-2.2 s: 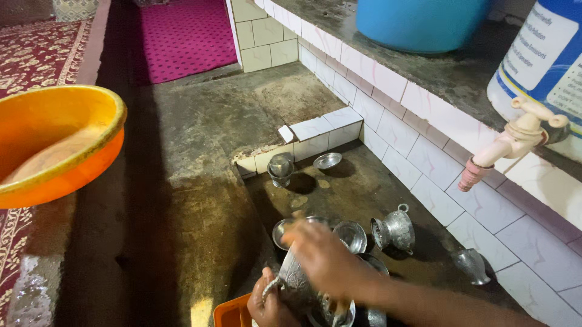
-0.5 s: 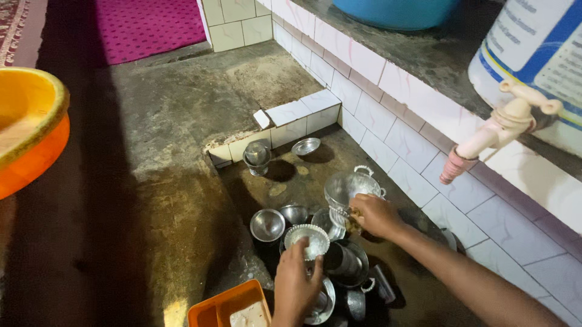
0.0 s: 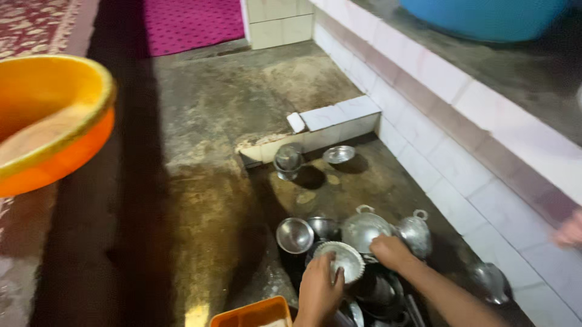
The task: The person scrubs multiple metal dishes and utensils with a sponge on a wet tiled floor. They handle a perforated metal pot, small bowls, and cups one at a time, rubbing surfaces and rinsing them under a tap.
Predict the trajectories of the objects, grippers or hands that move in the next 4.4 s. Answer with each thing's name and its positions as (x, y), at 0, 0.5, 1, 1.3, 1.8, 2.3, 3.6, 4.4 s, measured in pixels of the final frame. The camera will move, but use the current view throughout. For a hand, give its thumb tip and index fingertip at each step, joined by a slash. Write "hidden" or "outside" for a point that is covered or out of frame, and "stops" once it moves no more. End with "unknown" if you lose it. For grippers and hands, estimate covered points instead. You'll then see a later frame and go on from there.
metal pot with loop handles: (366, 233) (377, 239) stops
brown scrubbing sponge: hidden hidden hidden hidden hidden hidden (326, 301) (331, 286)
embossed metal cup: (288, 156) (288, 156) (288, 156) (294, 162) (293, 184) (274, 208) hidden hidden
footed steel bowl: (287, 169) (287, 169) (287, 169) (294, 172) (288, 197) (272, 228) (246, 302) (246, 302)
left hand: (342, 271)/(333, 255) (273, 253)/(264, 228) (273, 256)/(268, 231) (273, 249)/(271, 229) (274, 256)/(267, 229) (251, 223)/(253, 224) (291, 252)/(306, 272) (294, 268)/(312, 300)
right hand: (377, 250)/(376, 250) (293, 196)/(282, 174) (290, 184)/(288, 177) (291, 173)/(291, 176) (290, 200)/(290, 201) (287, 240)/(287, 237) outside/(318, 276) (324, 285)/(321, 259)

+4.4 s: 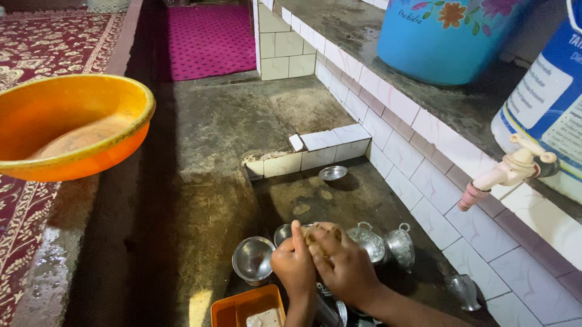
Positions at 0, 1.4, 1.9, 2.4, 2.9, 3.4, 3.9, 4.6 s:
brown scrubbing sponge: (322, 242) (323, 221) (301, 255) (324, 265) hidden hidden hidden (339, 241)
embossed metal cup: hidden (288, 222) (294, 240) (319, 244) (313, 248) (327, 255) (335, 256) (335, 250)
left hand: (296, 227)/(307, 253) (298, 227)/(271, 209) (276, 224)/(283, 222) (297, 225)/(303, 225) (293, 224)/(294, 224) (295, 232)/(299, 229) (310, 232)/(322, 240) (314, 221)/(320, 247)
right hand: (317, 237)/(316, 225) (314, 209)/(307, 212) (296, 267)/(292, 243) (303, 257)/(295, 254) (333, 232)/(319, 242) (305, 274)/(302, 244) (340, 224)/(333, 233) (343, 283)/(334, 229)

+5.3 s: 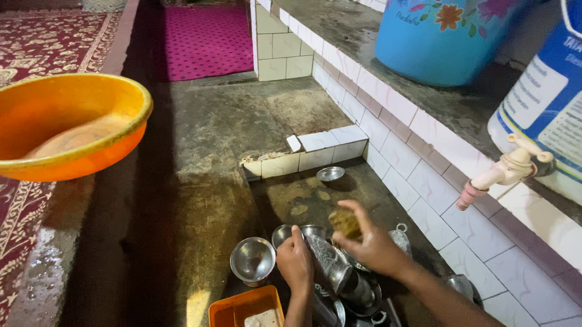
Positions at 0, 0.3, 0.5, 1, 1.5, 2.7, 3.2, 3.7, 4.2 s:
brown scrubbing sponge: (345, 223) (330, 248) (324, 236) hidden hidden hidden (365, 253) (339, 244) (343, 236)
embossed metal cup: (327, 261) (331, 268) hidden hidden hidden (330, 246) (321, 236) (327, 238) (335, 247)
left hand: (295, 226)/(306, 252) (298, 224)/(310, 251) (300, 224)/(310, 255) (302, 226)/(311, 256) (305, 227)/(315, 257) (293, 223)/(312, 221) (344, 234)/(318, 219) (342, 240)/(325, 225) (356, 250)/(333, 230)
right hand: (333, 240)/(339, 209) (332, 226)/(329, 227) (321, 257)/(320, 245) (329, 245)/(324, 234) (326, 247)/(326, 239) (350, 232)/(335, 236) (366, 228)/(361, 228) (331, 266)/(331, 242) (340, 251)/(337, 234)

